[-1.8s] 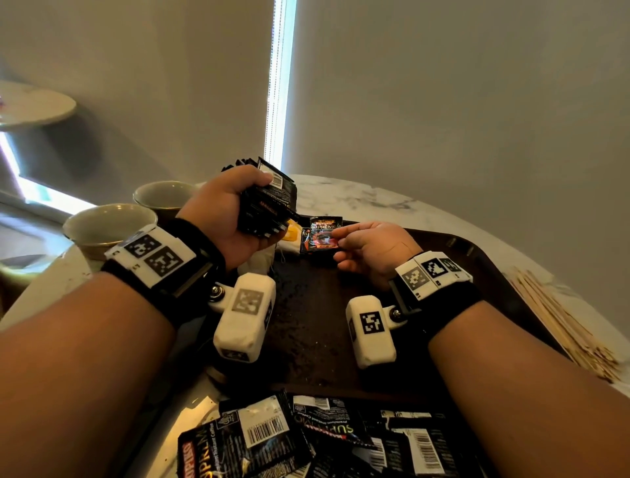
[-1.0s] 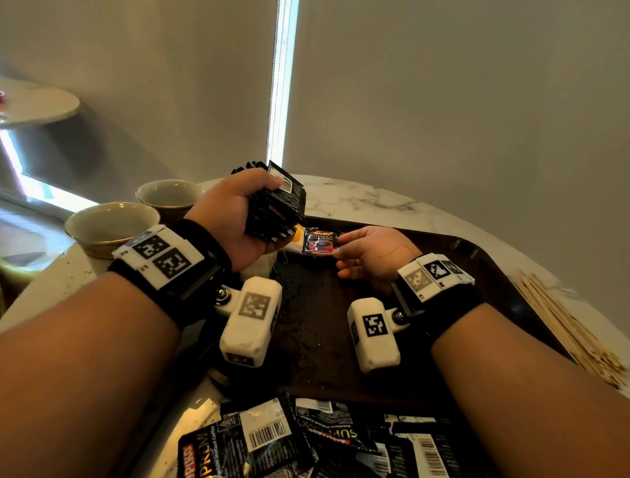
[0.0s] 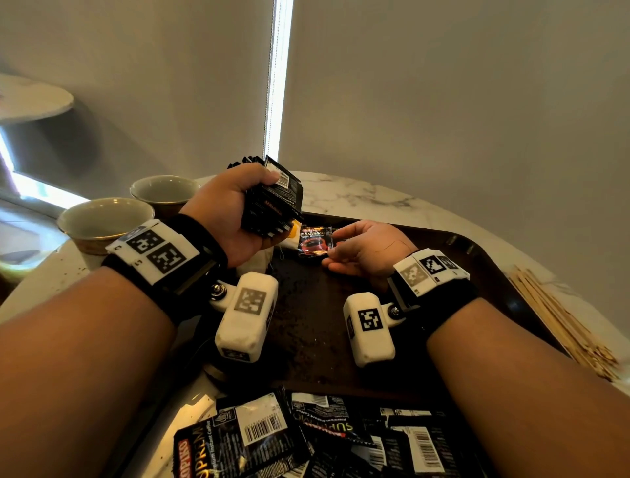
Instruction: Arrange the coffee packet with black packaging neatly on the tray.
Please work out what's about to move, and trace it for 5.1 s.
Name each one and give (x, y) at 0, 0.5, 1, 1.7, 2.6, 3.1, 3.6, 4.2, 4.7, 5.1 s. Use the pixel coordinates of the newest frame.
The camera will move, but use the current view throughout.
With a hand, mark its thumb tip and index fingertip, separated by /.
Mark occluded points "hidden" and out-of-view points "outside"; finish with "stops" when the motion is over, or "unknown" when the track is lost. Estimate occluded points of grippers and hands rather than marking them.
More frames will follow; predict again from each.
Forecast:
stack of black coffee packets: (271, 198) (272, 200) (283, 205) (283, 213) (279, 205) (280, 204) (280, 204) (279, 204) (282, 206) (285, 207)
black coffee packet with red cup: hidden hidden (301, 187) (307, 200) (354, 238) (351, 241) (350, 242) stops
left hand: (278, 180)/(286, 183) (278, 180)/(288, 185) (289, 184)/(308, 187) (295, 181)/(311, 189) (286, 183)/(298, 190) (286, 183)/(297, 189) (286, 183)/(296, 190) (286, 184)/(297, 191) (287, 184)/(299, 192) (289, 182)/(302, 190)
right hand: (332, 258)/(331, 239) (334, 253)/(335, 240) (322, 224)/(312, 175) (325, 215)/(317, 195) (369, 241)/(367, 243) (367, 245)/(366, 253) (364, 245)/(364, 253) (365, 240)/(368, 251) (365, 234)/(367, 238) (351, 211)/(346, 186)

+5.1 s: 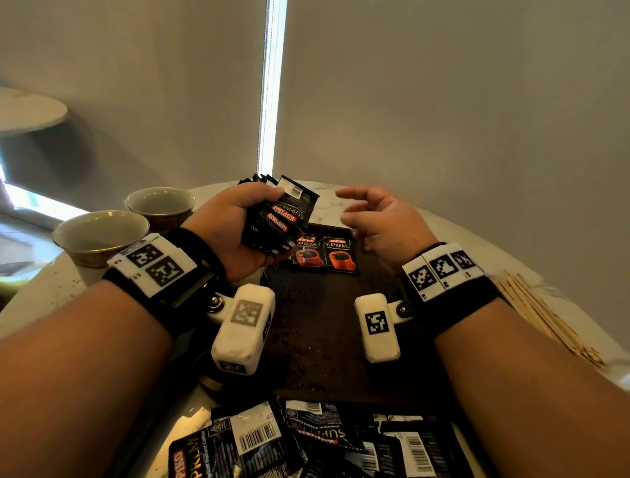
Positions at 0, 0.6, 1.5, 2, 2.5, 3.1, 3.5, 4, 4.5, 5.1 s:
stack of black coffee packets: (278, 217) (277, 224) (265, 213) (263, 205) (264, 208) (280, 213) (282, 228) (271, 218) stops
black coffee packet with red cup: (296, 200) (301, 207) (312, 249) (308, 251) (307, 254) (311, 260) stops
black coffee packet with red cup: hidden hidden hidden hidden hidden (293, 201) (307, 212) (353, 242) (346, 255) (344, 257)
left hand: (281, 193)/(295, 200) (291, 193)/(306, 202) (273, 174)/(292, 207) (270, 167)/(266, 187) (279, 186)/(276, 191) (288, 195)/(301, 203) (297, 193)/(312, 208) (293, 181)/(285, 189) (282, 198)/(286, 190) (282, 197)/(292, 187)
right hand: (343, 220)/(337, 196) (313, 219)/(309, 194) (329, 256)/(324, 248) (325, 262)/(319, 253) (325, 258)/(322, 251) (321, 231)/(308, 193) (320, 220)/(311, 202) (354, 241)/(357, 227) (356, 249)/(356, 241) (355, 248)/(356, 238)

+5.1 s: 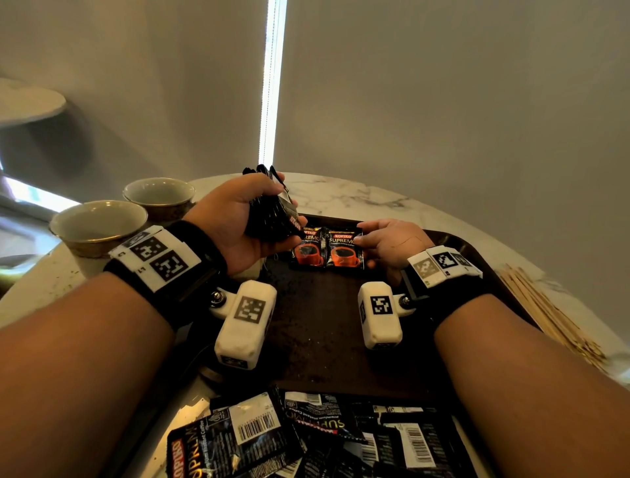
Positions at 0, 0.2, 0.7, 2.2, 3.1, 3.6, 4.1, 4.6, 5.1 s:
stack of black coffee packets: (271, 209) (271, 209) (280, 225) (287, 239) (291, 193) (280, 239) (265, 233) (271, 243) (275, 249)
black coffee packet with red cup: hidden hidden hidden hidden (320, 164) (318, 216) (338, 229) (323, 245) (312, 256)
left hand: (282, 188)/(292, 178) (283, 189)/(293, 182) (294, 208)/(300, 197) (304, 225)/(310, 213) (299, 158)/(316, 176) (299, 209)/(310, 228) (282, 202)/(287, 210) (291, 229)/(299, 219) (296, 235)/(303, 226)
right hand: (355, 241)/(357, 231) (354, 239)/(360, 230) (350, 220)/(351, 223) (333, 224)/(347, 241) (330, 195)/(316, 173) (334, 218)/(319, 200) (353, 226)/(350, 232) (339, 256)/(337, 243) (331, 262)/(325, 255)

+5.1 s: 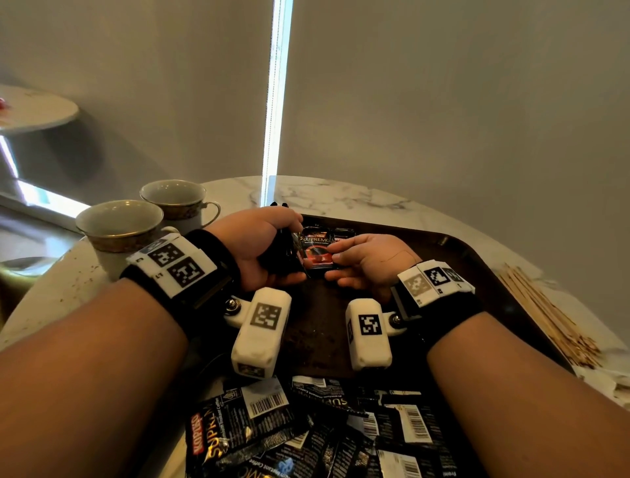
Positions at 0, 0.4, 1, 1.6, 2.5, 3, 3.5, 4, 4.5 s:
stack of black coffee packets: (282, 246) (282, 247) (281, 248) (281, 247) (295, 237) (279, 235) (279, 244) (284, 250) (283, 250)
black coffee packet with red cup: (317, 250) (319, 251) (318, 253) (326, 259) stops
black coffee packet with red cup: hidden hidden hidden hidden (319, 221) (366, 224) (354, 253) (350, 256) (350, 258)
left hand: (301, 233)/(308, 225) (302, 232)/(310, 225) (301, 234)/(308, 227) (300, 233)/(309, 224) (307, 209)/(324, 214) (301, 197)/(301, 214) (305, 219)/(303, 227) (309, 224)/(308, 235) (309, 226)/(308, 236)
right hand: (334, 260)/(329, 253) (333, 260)/(328, 255) (332, 249)/(334, 249) (351, 228)/(347, 248) (331, 233)/(318, 208) (365, 219)/(368, 222) (370, 252)/(366, 256) (365, 255)/(363, 258) (356, 259)/(358, 262)

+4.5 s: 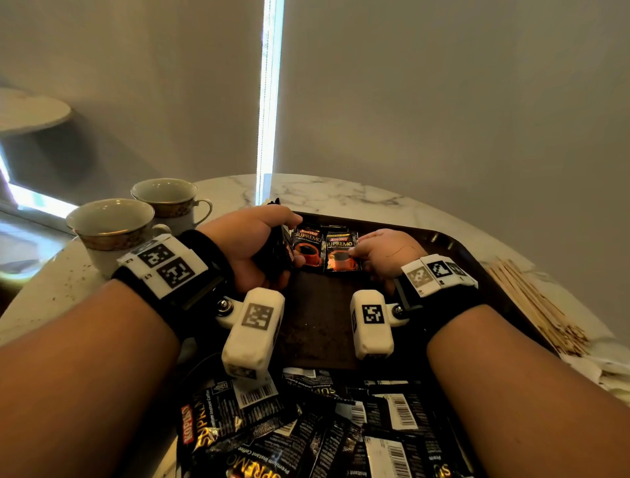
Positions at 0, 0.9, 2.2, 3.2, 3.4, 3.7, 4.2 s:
stack of black coffee packets: (275, 245) (272, 247) (288, 240) (270, 237) (268, 240) (271, 246) (272, 250)
black coffee packet with red cup: hidden hidden (304, 219) (320, 241) (318, 247) (313, 250) (311, 253)
left hand: (299, 222)/(299, 231) (299, 225)/(297, 233) (301, 190)/(320, 220) (287, 226)/(296, 209) (282, 226)/(299, 214) (285, 234)/(299, 222) (288, 234)/(298, 225)
right hand: (348, 254)/(350, 257) (357, 245)/(359, 251) (318, 225)/(306, 201) (339, 248)/(340, 238) (334, 253)/(336, 241) (331, 256)/(332, 242) (333, 258)/(331, 245)

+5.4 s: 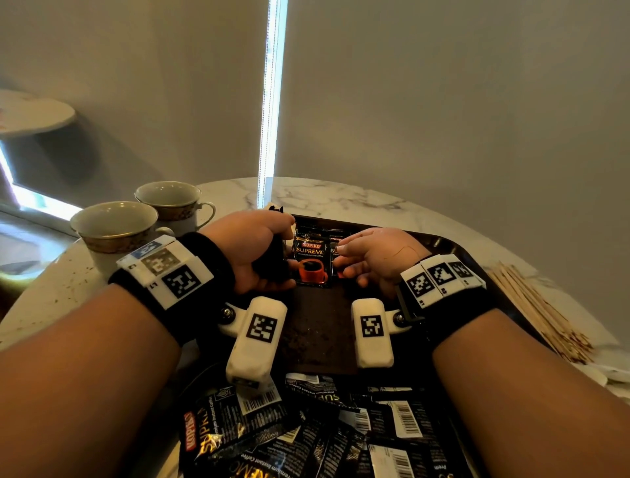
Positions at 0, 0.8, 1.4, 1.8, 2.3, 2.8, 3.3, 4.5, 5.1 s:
stack of black coffee packets: (273, 254) (285, 241) (279, 243) (276, 236) (275, 238) (273, 240) (274, 254) (284, 226) (287, 229)
black coffee packet with red cup: hidden (308, 216) (346, 188) (361, 229) (352, 258) (348, 265) stops
left hand: (291, 236)/(299, 230) (300, 212)/(317, 225) (294, 210)/(307, 216) (293, 203)/(291, 203) (292, 197)/(294, 208) (292, 203)/(292, 216) (288, 230)/(301, 230) (280, 205)/(302, 196) (286, 210)/(304, 206)
right hand: (340, 249)/(338, 247) (329, 239)/(312, 213) (358, 195)/(355, 189) (370, 222)/(372, 228) (365, 251)/(359, 239) (361, 256)/(355, 242) (359, 256)/(357, 243) (339, 232)/(323, 205) (318, 243)/(307, 221)

